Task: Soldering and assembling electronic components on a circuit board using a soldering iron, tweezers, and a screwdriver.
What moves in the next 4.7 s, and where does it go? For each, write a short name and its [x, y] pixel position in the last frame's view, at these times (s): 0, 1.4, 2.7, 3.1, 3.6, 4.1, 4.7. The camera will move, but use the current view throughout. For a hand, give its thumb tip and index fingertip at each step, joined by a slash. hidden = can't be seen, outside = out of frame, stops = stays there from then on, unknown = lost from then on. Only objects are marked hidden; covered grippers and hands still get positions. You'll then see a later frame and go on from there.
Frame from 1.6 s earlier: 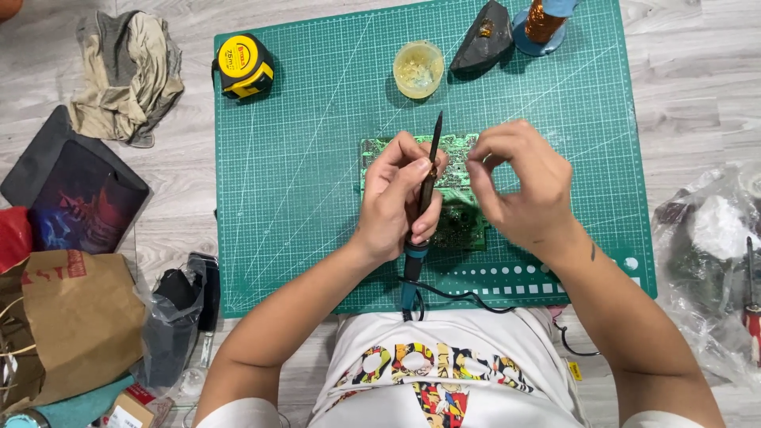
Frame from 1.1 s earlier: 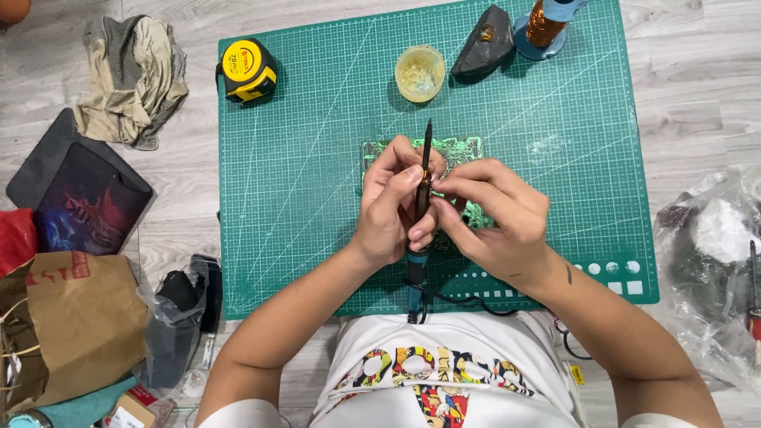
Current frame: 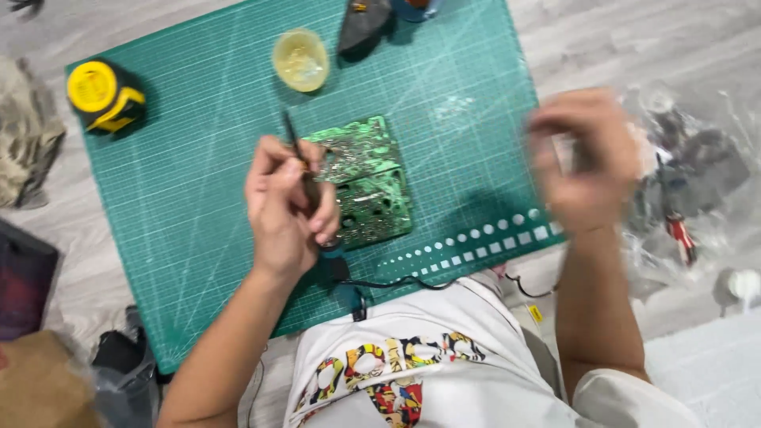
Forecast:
black and teal soldering iron: [319, 214] [297, 227] [296, 230] [300, 228] [307, 237] stops
red flag-patterned screwdriver handle: [681, 238] [630, 184] [554, 192] [559, 212] [560, 213] [554, 206] [550, 208]
metal screwdriver shaft: [664, 188] [508, 141] [429, 175] [428, 181] [435, 186] [436, 185] [429, 185]
left hand: [294, 161]/[290, 164] [279, 163]/[271, 164] [290, 177]/[283, 175] [293, 173]/[289, 174] [305, 182]/[301, 185] stops
right hand: [534, 135]/[536, 117] [641, 207]/[640, 166] [573, 192]/[567, 165] [593, 214]/[577, 179] [574, 231]/[574, 183] [574, 231]/[575, 196] [567, 225]/[560, 189]

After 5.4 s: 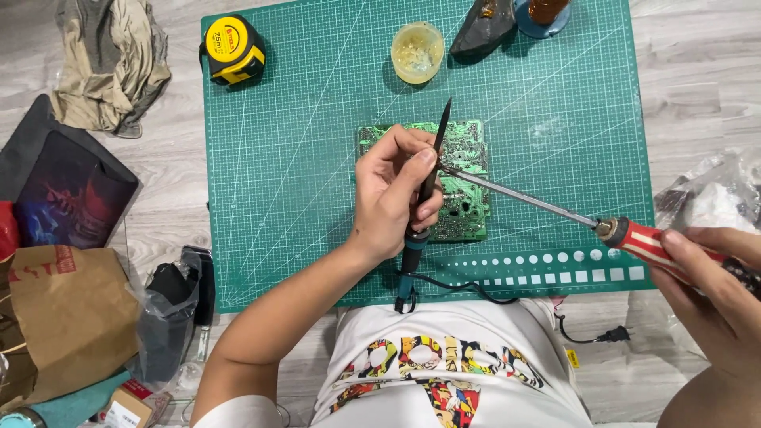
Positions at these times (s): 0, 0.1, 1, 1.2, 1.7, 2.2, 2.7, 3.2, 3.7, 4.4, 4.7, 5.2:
black and teal soldering iron: [420, 212] [420, 212] [419, 213] [419, 212] [420, 213] [430, 218] [436, 225] [434, 225] [437, 225] stops
red flag-patterned screwdriver handle: [668, 250] [667, 252] [668, 243] [670, 239] [586, 191] [598, 195] stops
metal screwdriver shaft: [518, 196] [518, 196] [519, 193] [522, 192] [516, 131] stops
left hand: [430, 155]/[425, 162] [429, 157]/[422, 160] [431, 157]/[424, 160] [430, 155]/[423, 158] [426, 159]/[419, 158] [434, 177]/[428, 173] [444, 185]/[442, 178] [445, 186]/[443, 179] [448, 188]/[443, 181] [448, 190]/[443, 182] [448, 190]/[443, 182] [453, 194]/[447, 186]
right hand: [654, 266]/[672, 237] [654, 262]/[681, 223] [648, 249]/[656, 236] [656, 235]/[656, 239] [576, 198]/[578, 163] [458, 212]/[467, 183] [457, 211]/[468, 192] [458, 201]/[467, 194] [464, 212]/[491, 200] [464, 209]/[495, 197] [463, 205]/[491, 203] [468, 208]/[488, 204]

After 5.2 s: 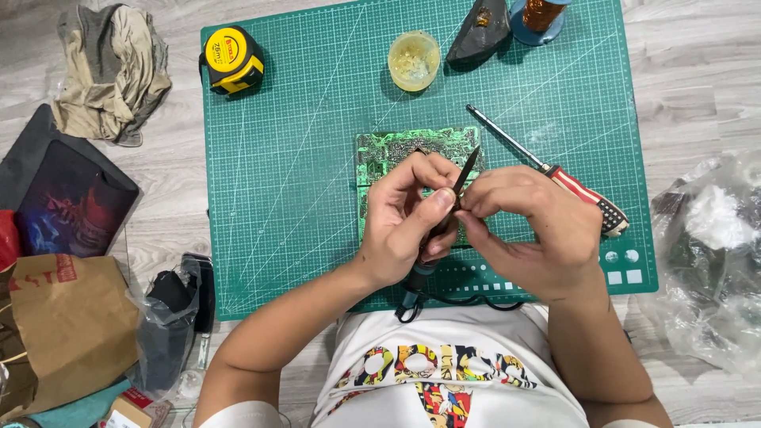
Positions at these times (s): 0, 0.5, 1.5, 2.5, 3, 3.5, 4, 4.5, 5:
black and teal soldering iron: [435, 233] [434, 234] [429, 234] [407, 216] [400, 211] [399, 210] [397, 212] [406, 235] [423, 246]
red flag-patterned screwdriver handle: [589, 200] [589, 200] [589, 200] [589, 200] [578, 191] [596, 205] [587, 195] [570, 186] [570, 186]
metal screwdriver shaft: [505, 136] [505, 136] [505, 136] [505, 136] [523, 113] [489, 121] [498, 89] [515, 253] [497, 305]
left hand: [447, 200]/[442, 192] [446, 200]/[440, 192] [444, 193]/[438, 189] [410, 152]/[404, 155] [395, 144]/[399, 151] [396, 143]/[397, 149] [394, 144]/[396, 151] [393, 138]/[397, 141] [408, 170]/[415, 173]
right hand: [462, 213]/[481, 209] [464, 215]/[481, 197] [453, 213]/[464, 211] [537, 164]/[548, 148] [553, 151]/[555, 158] [522, 143]/[531, 150] [515, 119]/[511, 121] [462, 220]/[464, 210] [459, 239]/[452, 233]

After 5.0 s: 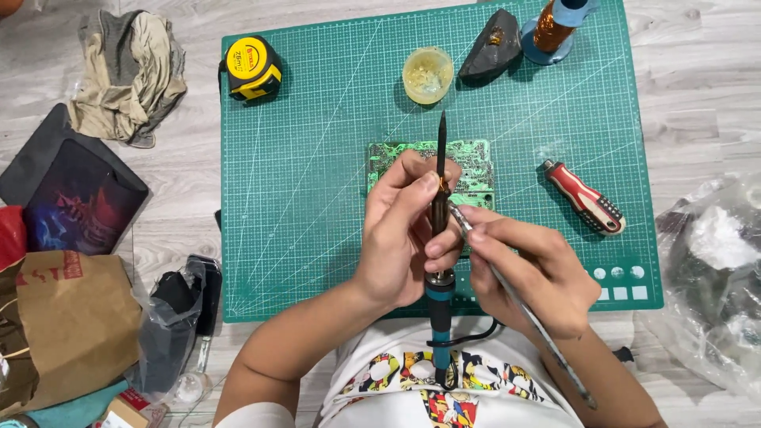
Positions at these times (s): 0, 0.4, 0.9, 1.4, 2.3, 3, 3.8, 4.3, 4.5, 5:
black and teal soldering iron: [440, 250] [439, 250] [439, 250] [437, 249] [446, 250] [446, 256] [442, 254] [443, 255] [445, 259] [451, 262]
metal screwdriver shaft: [521, 304] [510, 299] [505, 296] [490, 298] [501, 312] [500, 322] [535, 320] [547, 294] [562, 285] [584, 279]
left hand: [428, 175]/[434, 179] [429, 178]/[431, 184] [427, 178]/[433, 181] [423, 180]/[425, 186] [432, 195]/[430, 189] [437, 205]/[430, 204] [427, 196]/[424, 193] [434, 201]/[441, 200] [437, 206]/[443, 208] [442, 210]/[447, 212]
right hand: [476, 243]/[470, 238] [471, 240]/[466, 235] [467, 237]/[463, 233] [454, 241]/[455, 232] [470, 252]/[472, 243] [464, 256]/[467, 244] [475, 259]/[482, 262] [479, 263]/[483, 254] [487, 263]/[490, 252] [507, 261]/[512, 249]

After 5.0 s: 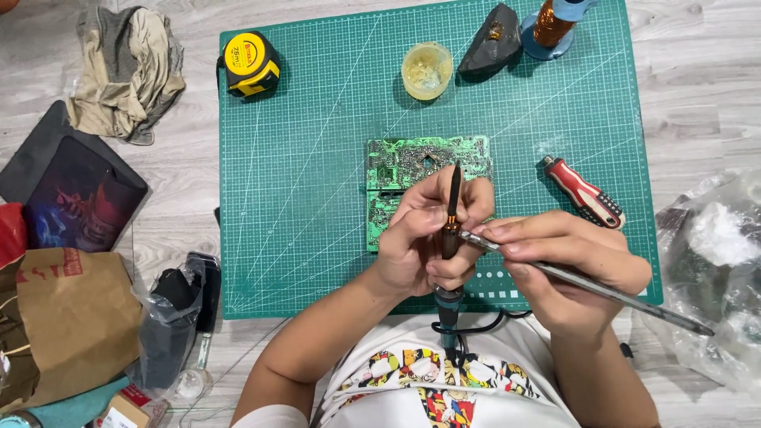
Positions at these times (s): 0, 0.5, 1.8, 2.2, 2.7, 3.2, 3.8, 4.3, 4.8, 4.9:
black and teal soldering iron: [449, 264] [450, 266] [464, 264] [462, 262] [466, 260] [459, 248] [436, 230] [439, 230] stops
metal screwdriver shaft: [585, 283] [607, 270] [639, 201] [639, 206] [609, 208] [647, 182] [599, 183] [552, 210] [544, 206] [543, 206]
left hand: [440, 212]/[446, 214] [445, 215]/[451, 213] [471, 224]/[467, 219] [470, 220]/[466, 216] [477, 215]/[473, 211] [466, 201]/[460, 203] [432, 169]/[432, 173] [447, 181]/[438, 184] [454, 181]/[445, 184] [453, 181]/[445, 184]
right hand: [506, 262]/[512, 250] [518, 256]/[518, 240] [530, 241]/[522, 235] [527, 240]/[510, 232] [525, 234]/[513, 235] [555, 200]/[542, 196] [556, 217]/[537, 187] [581, 216]/[561, 190] [567, 218]/[548, 195] [566, 218]/[549, 195]

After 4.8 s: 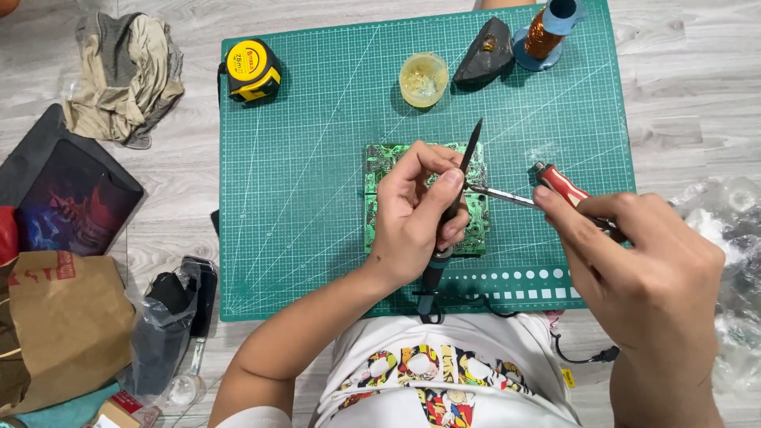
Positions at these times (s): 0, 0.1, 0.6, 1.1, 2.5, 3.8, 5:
metal screwdriver shaft: [541, 204] [541, 205] [537, 201] [544, 204] [542, 211] [539, 212] [618, 252]
right hand: [563, 216]/[546, 193] [562, 216]/[547, 194] [560, 212]/[541, 192] [566, 206]/[555, 194] [587, 235]/[561, 201] [564, 218]/[555, 192] [594, 244]/[619, 240]

